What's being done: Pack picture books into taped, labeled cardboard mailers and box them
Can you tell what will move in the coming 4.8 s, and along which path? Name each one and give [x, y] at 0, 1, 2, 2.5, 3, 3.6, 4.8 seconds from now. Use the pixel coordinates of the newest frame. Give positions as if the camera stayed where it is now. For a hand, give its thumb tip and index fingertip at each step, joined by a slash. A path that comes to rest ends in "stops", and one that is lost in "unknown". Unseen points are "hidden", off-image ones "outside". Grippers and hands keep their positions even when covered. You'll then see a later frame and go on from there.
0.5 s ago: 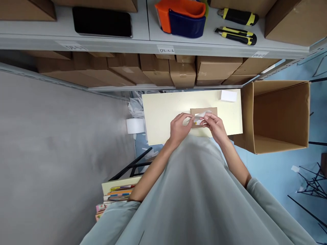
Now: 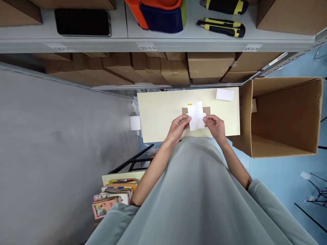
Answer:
white shipping label: [196, 116] [204, 111] [202, 118] [195, 118] [192, 115] stops
left hand: [192, 117]/[189, 121] [190, 122]/[189, 126] [191, 119]/[190, 120] [192, 122]/[190, 123] [187, 118]/[188, 120] [188, 119]/[188, 121] [194, 123]/[191, 112]
right hand: [202, 118]/[204, 120] [208, 110]/[210, 112] [207, 119]/[209, 121] [199, 118]/[201, 119] [197, 113]/[199, 114] [198, 113]/[198, 114] [197, 122]/[195, 115]

